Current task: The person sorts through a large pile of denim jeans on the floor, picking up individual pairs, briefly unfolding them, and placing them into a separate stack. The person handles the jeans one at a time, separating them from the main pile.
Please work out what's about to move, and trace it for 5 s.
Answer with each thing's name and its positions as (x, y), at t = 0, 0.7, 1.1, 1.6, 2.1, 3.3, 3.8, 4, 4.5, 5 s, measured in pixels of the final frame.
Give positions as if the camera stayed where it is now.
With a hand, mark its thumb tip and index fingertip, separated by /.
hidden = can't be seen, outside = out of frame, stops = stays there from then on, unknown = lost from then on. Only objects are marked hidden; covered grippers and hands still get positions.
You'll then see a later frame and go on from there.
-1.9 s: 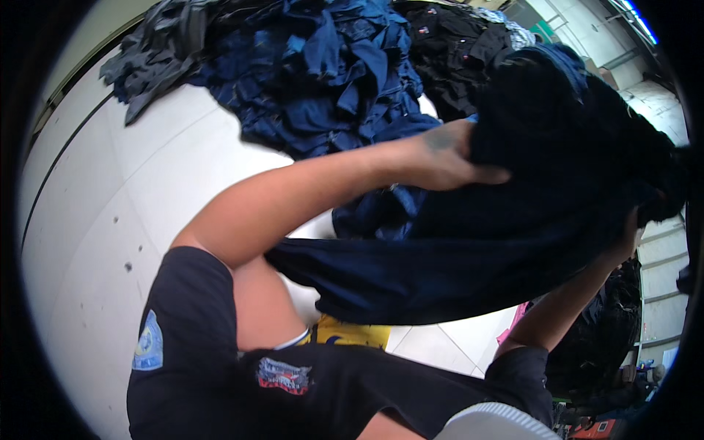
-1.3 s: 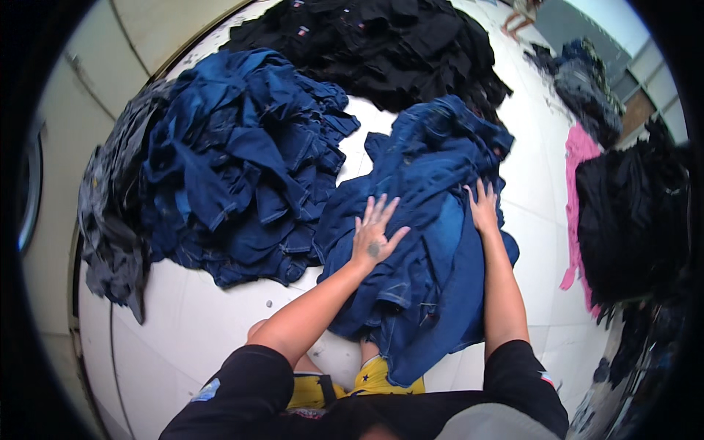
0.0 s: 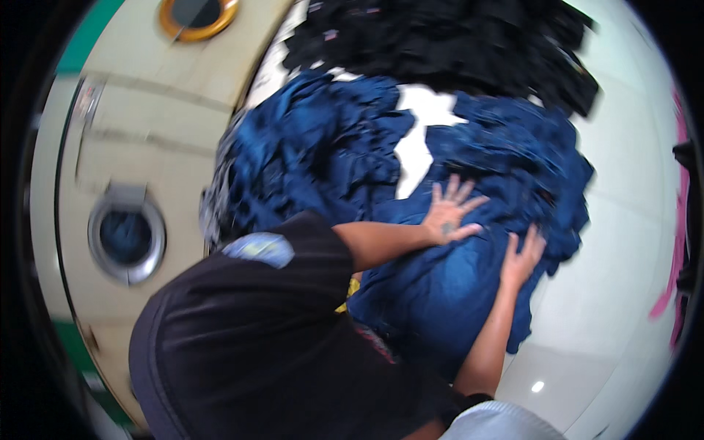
blue denim jeans: hidden (280, 188) (281, 210) (281, 299) (253, 360) (385, 272) (385, 272) (385, 272) hidden hidden
blue denim jeans: hidden hidden hidden hidden hidden (377, 225) (432, 287) (482, 354) (492, 187) (492, 186)
bunch of blue jeans: hidden hidden hidden hidden hidden hidden hidden (302, 164) (302, 164) (283, 151)
left hand: (478, 232)/(483, 199) (267, 160)/(233, 157) (280, 202)/(276, 208) (259, 275)/(273, 264) (233, 371)/(236, 366) (353, 279)/(356, 272) (251, 331)/(209, 291) (267, 370)/(274, 361) (304, 112)/(301, 95) (267, 146)/(256, 157)
right hand: (513, 233)/(533, 224) (569, 203)/(584, 193) (315, 221)/(326, 202) (294, 314)/(299, 283) (271, 404)/outside (343, 322)/(350, 318) (270, 393)/(279, 365) outside (421, 40)/(421, 1) (297, 141)/(317, 105)

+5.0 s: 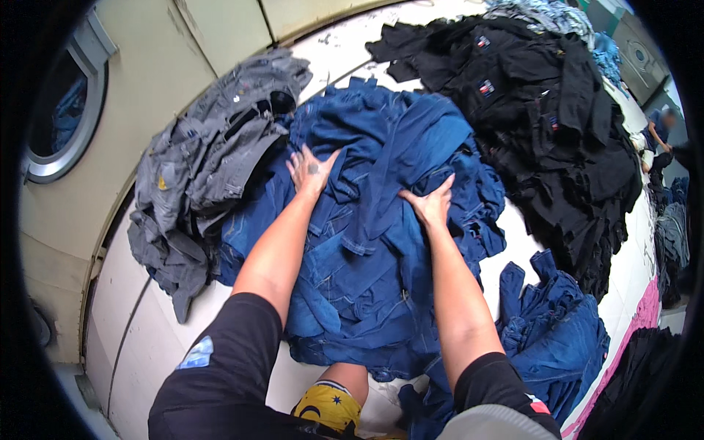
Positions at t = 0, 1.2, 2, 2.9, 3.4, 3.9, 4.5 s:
bunch of blue jeans: (368, 187) (338, 403) hidden hidden hidden hidden hidden
blue denim jeans: hidden hidden (328, 407) (352, 431) outside hidden hidden
left hand: (339, 152)/(300, 146) (252, 356)/(239, 333) (293, 370)/(299, 356) (381, 412)/(382, 394) outside unknown
right hand: (401, 194)/(459, 175) (335, 435)/(337, 414) outside/(315, 425) (413, 426)/(410, 419) outside unknown

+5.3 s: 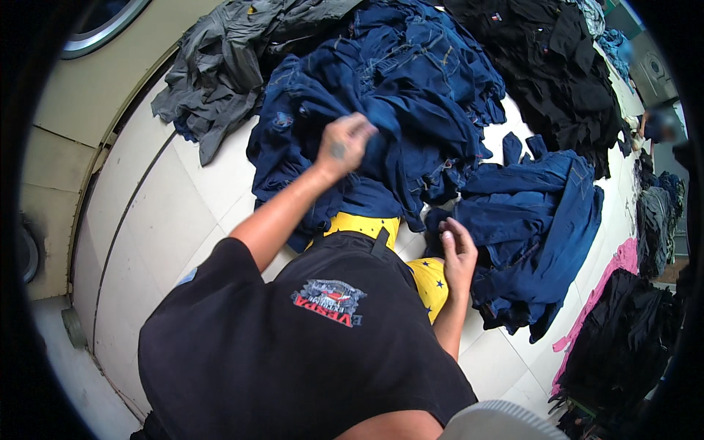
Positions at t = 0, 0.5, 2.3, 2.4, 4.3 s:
blue denim jeans: (357, 165) (368, 222) (536, 212) stops
left hand: (372, 129)/(365, 131) (378, 182)/(369, 146) (370, 164)/(368, 157) (390, 178)/(392, 170) (404, 74)/(373, 73)
right hand: (447, 232)/(450, 218) (397, 233)/(424, 213) (494, 257)/(492, 224) (483, 241)/(474, 214) unknown

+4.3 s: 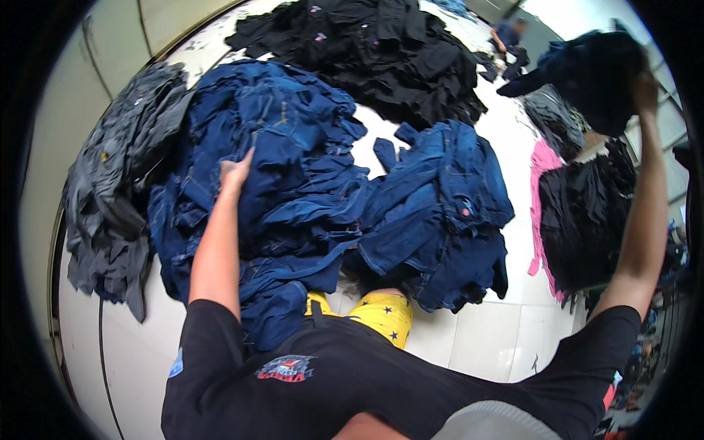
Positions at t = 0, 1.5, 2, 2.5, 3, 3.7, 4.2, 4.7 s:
blue denim jeans: (269, 165) hidden (456, 185) (449, 205) stops
blue denim jeans: hidden (261, 174) (261, 174) (250, 199) (316, 246) (343, 227) (446, 125) (575, 35)
blue denim jeans: hidden hidden hidden hidden hidden hidden (258, 211) (268, 189)
left hand: (254, 153)/(229, 165) (273, 175)/(245, 150) (264, 206)/(237, 185) (234, 213)/(228, 212) (357, 181)/(350, 163) (322, 161)/(332, 134) (283, 68)/(266, 70) (241, 207)/(226, 202)

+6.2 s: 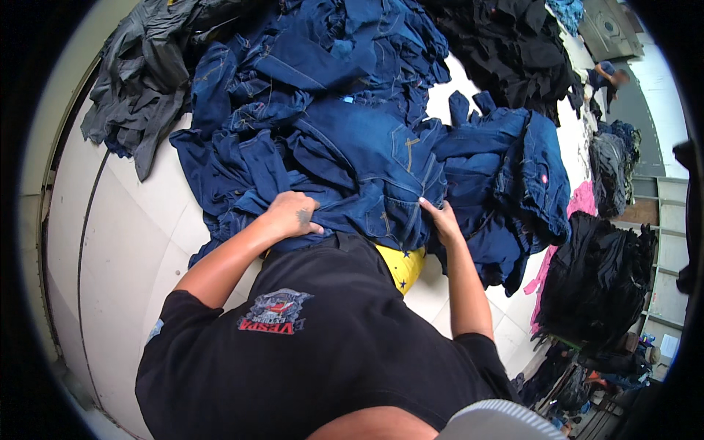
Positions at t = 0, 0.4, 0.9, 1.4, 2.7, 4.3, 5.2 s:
blue denim jeans: (368, 176) (354, 179) (526, 141) (627, 129) (544, 186) (544, 186) hidden
blue denim jeans: hidden hidden hidden (367, 156) (451, 127) hidden (535, 186)
blue denim jeans: hidden hidden hidden hidden hidden (366, 188) (458, 196)
left hand: (318, 234)/(314, 210) (271, 248)/(269, 240) (321, 156)/(319, 138) (329, 193)/(354, 164) (444, 183)/(467, 168) (347, 161)/(336, 163) (466, 293)/(472, 282)
right hand: (421, 202)/(431, 202) (391, 206)/(382, 203) unknown

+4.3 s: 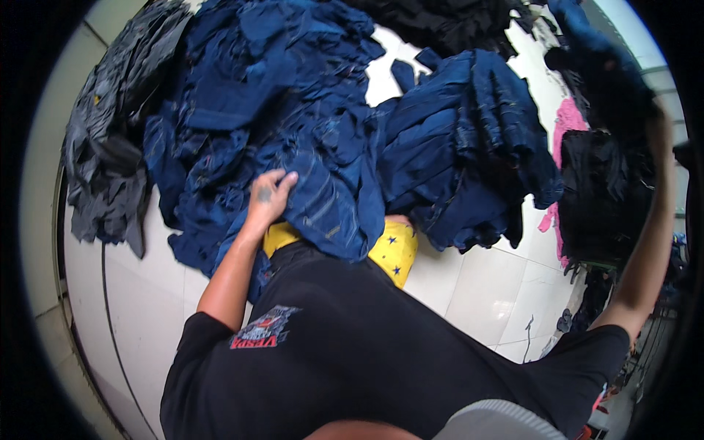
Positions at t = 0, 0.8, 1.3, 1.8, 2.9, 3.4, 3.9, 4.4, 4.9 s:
blue denim jeans: (330, 192) (393, 177) (538, 96) (607, 62) (479, 129) stops
blue denim jeans: hidden hidden (322, 132) (327, 147) (337, 188) (318, 161) (345, 196) (399, 98) (347, 177)
left hand: (294, 178)/(287, 182) (419, 284)/(420, 272) (334, 113)/(321, 112) (338, 163)/(324, 145) (309, 229)/(300, 185) (260, 140)/(287, 130) (322, 254)/(363, 241) (317, 174)/(328, 127) (301, 164)/(337, 142)

